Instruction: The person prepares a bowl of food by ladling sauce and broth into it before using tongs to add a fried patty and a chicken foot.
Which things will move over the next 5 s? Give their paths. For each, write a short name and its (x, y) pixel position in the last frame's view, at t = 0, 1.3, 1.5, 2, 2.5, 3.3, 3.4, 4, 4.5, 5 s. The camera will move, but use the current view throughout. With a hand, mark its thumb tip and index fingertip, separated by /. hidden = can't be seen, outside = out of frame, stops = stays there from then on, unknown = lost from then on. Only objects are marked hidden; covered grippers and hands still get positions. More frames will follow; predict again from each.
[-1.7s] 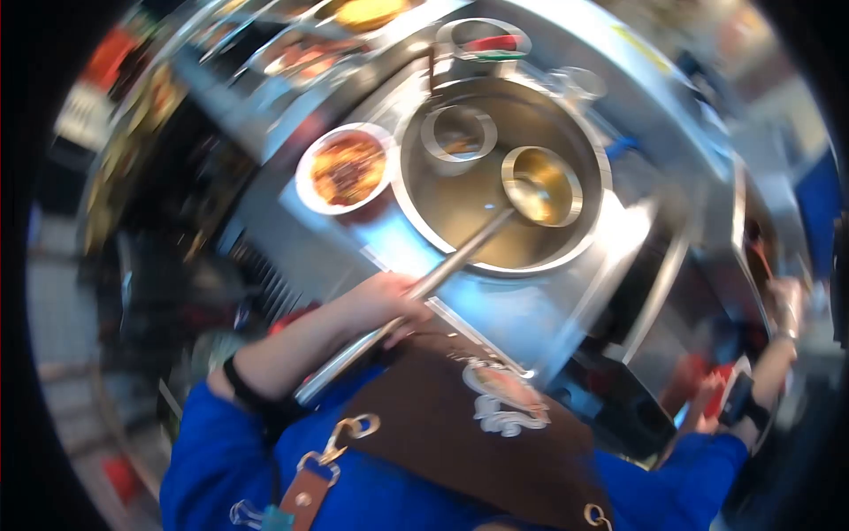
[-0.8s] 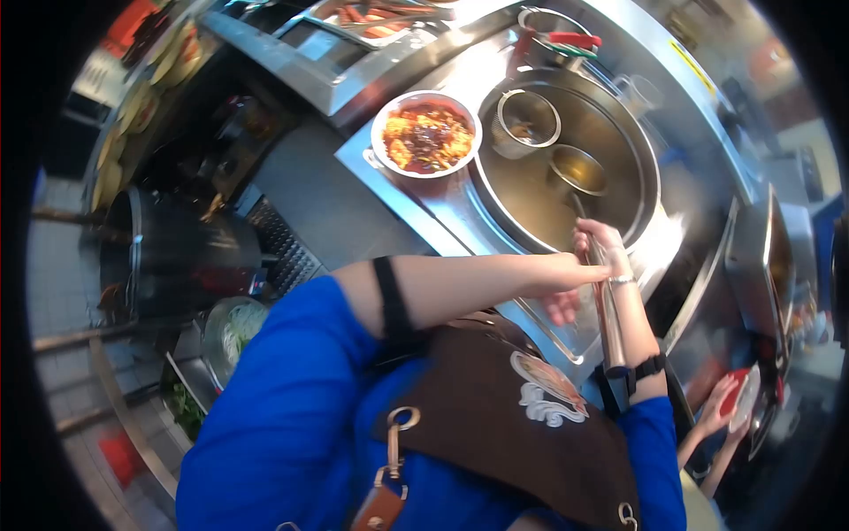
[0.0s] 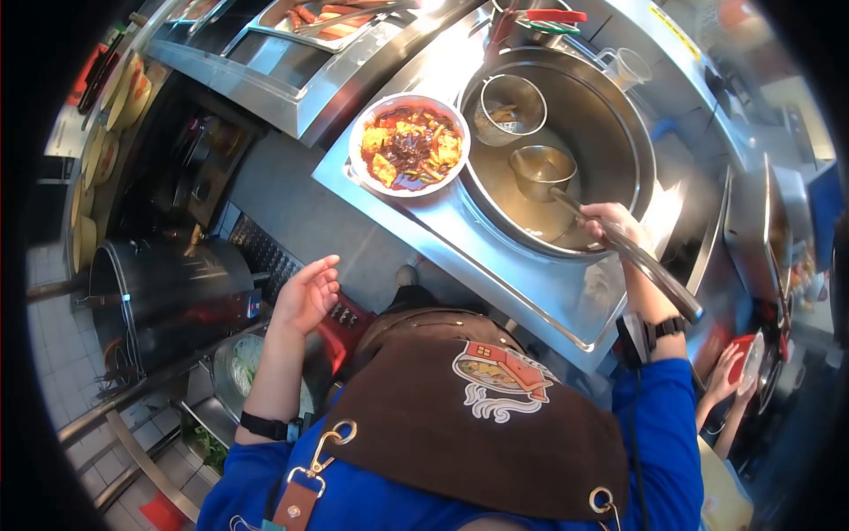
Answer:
long steel ladle: (570, 203) (491, 175) (472, 174) (467, 168) (473, 175) (492, 169) (504, 167) (589, 207) (533, 178) (470, 144)
left hand: (321, 261)/(335, 258) (366, 278)/(376, 279) (361, 282)/(371, 282) (356, 283)/(365, 283) (355, 285)/(366, 284) (355, 287)/(364, 287) (353, 285)/(362, 285) (303, 211)/(314, 205) (301, 80)/(295, 59) (297, 80)/(302, 67)
right hand: (584, 206)/(586, 218) (557, 271)/(552, 218) (549, 269)/(543, 212) (549, 260)/(544, 201) (550, 267)/(550, 204) (559, 269)/(560, 205) (567, 271)/(569, 208) (603, 263)/(603, 259) (550, 182)/(544, 189) (541, 120)/(548, 130)

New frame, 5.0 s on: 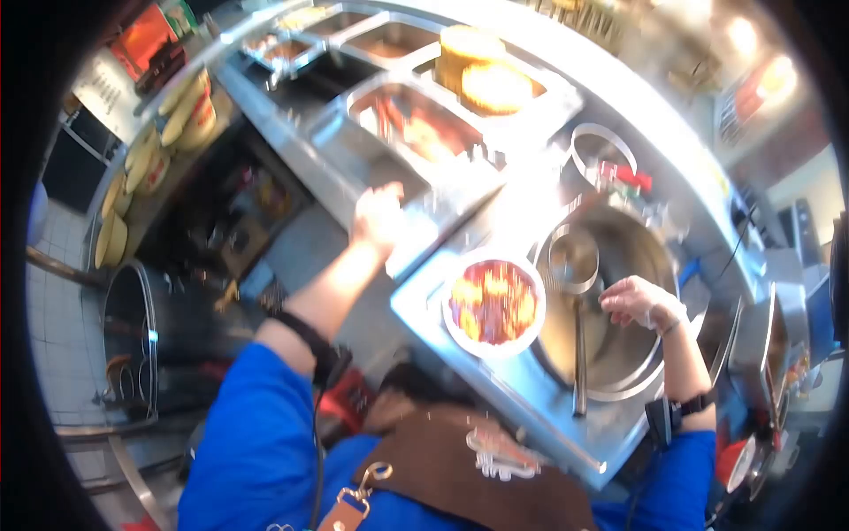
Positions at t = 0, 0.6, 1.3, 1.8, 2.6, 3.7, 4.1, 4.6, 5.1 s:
metal tongs: (438, 135) (438, 126) (455, 52) (466, 63) (687, 332) (576, 334) (637, 339) (642, 332) (567, 328)
round yellow fried patty: (470, 42) (470, 42) (470, 42) (466, 43) (663, 294) (541, 341) (611, 329) (605, 287) (532, 284)
left hand: (396, 205)/(402, 192) (411, 223)/(414, 196) (410, 227)/(417, 202) (411, 230)/(417, 206) (414, 209)/(411, 186) (407, 209)/(404, 193) (411, 209)/(405, 194) stops
right hand: (605, 299)/(607, 302) (477, 142)/(483, 130) (475, 62)/(476, 80) (472, 59)/(464, 70) (693, 372)/(694, 361) (594, 339)/(587, 334) (664, 350)/(658, 342) (666, 392)/(671, 361) (601, 393)/(609, 357)

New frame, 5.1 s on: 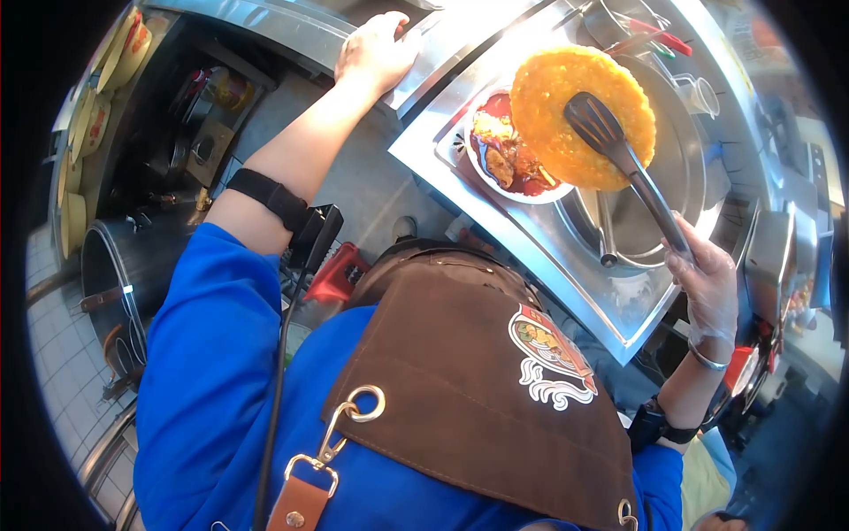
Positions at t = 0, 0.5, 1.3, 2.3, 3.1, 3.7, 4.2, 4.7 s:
metal tongs: (634, 175) (600, 184) (620, 202) (639, 175) (600, 135) (656, 206) (659, 133) (610, 112)
round yellow fried patty: (582, 118) (544, 138) (540, 145) (533, 144) (529, 148) stops
right hand: (666, 262)/(671, 219) (636, 256)/(641, 214) (653, 279)/(656, 241) (685, 243)/(690, 203) (664, 179)/(656, 151) (707, 240)/(700, 206) (692, 160)/(689, 141) (636, 127)/(630, 115)

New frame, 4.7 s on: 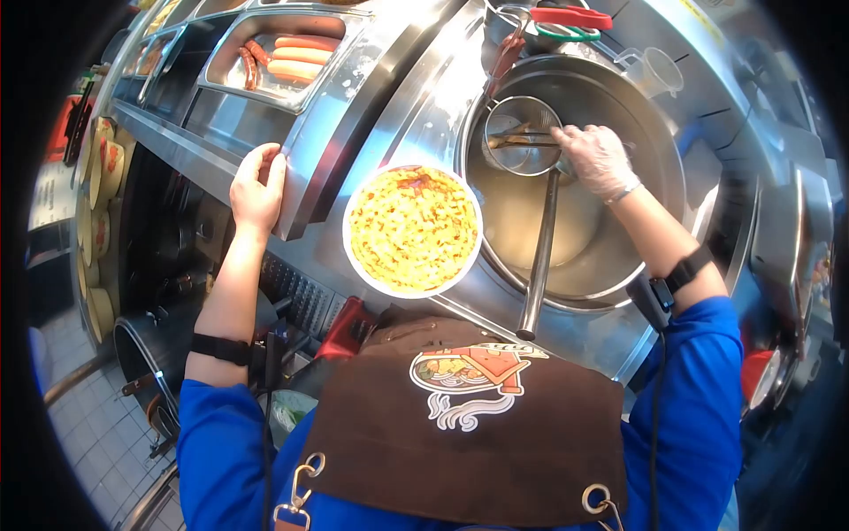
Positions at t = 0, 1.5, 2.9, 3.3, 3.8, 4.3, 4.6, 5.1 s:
metal tongs: (533, 138) (475, 271) (448, 271) (449, 304) (456, 286) (472, 281) (479, 269) (485, 249)
brown chicken foot: (508, 137) (415, 235) (404, 229) (410, 244) stops
right hand: (570, 146)/(560, 133) (536, 323)/(530, 297) (512, 321)/(496, 296) (510, 352)/(506, 315) (541, 317)/(510, 282) (560, 305)/(528, 268) (559, 296)/(534, 257) (552, 290)/(536, 226)

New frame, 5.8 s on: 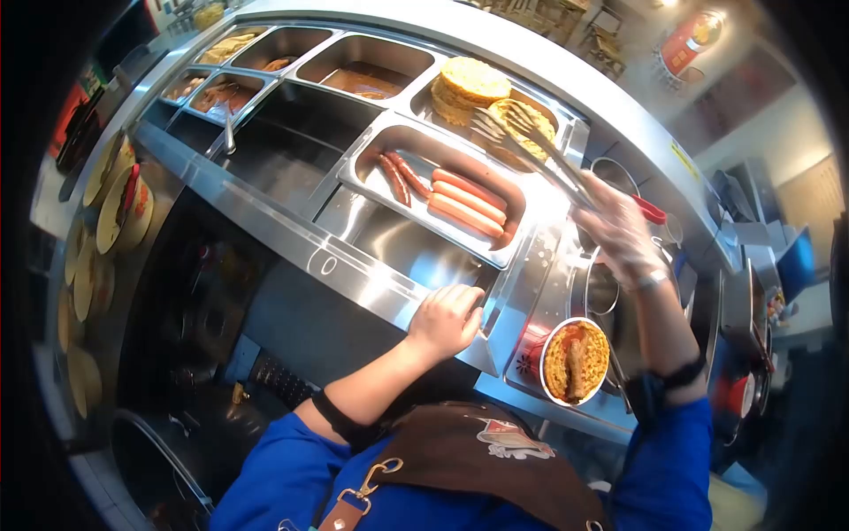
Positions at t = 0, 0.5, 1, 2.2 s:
red and white paper bowl of food: (570, 361) (570, 361) (570, 361) (665, 393)
metal tongs: (541, 157) (478, 203) (494, 221) (494, 221)
round yellow fried patty: (576, 361) (576, 361) (576, 361) (670, 394)
brown chicken foot: (574, 366) (574, 366) (574, 366) (659, 397)
left hand: (477, 313)/(479, 297) (478, 313)/(479, 302) (519, 420)/(524, 368) (641, 431)/(658, 362)
right hand: (581, 213)/(582, 176) (520, 234)/(517, 210) (579, 432)/(591, 414) (652, 438)/(691, 383)

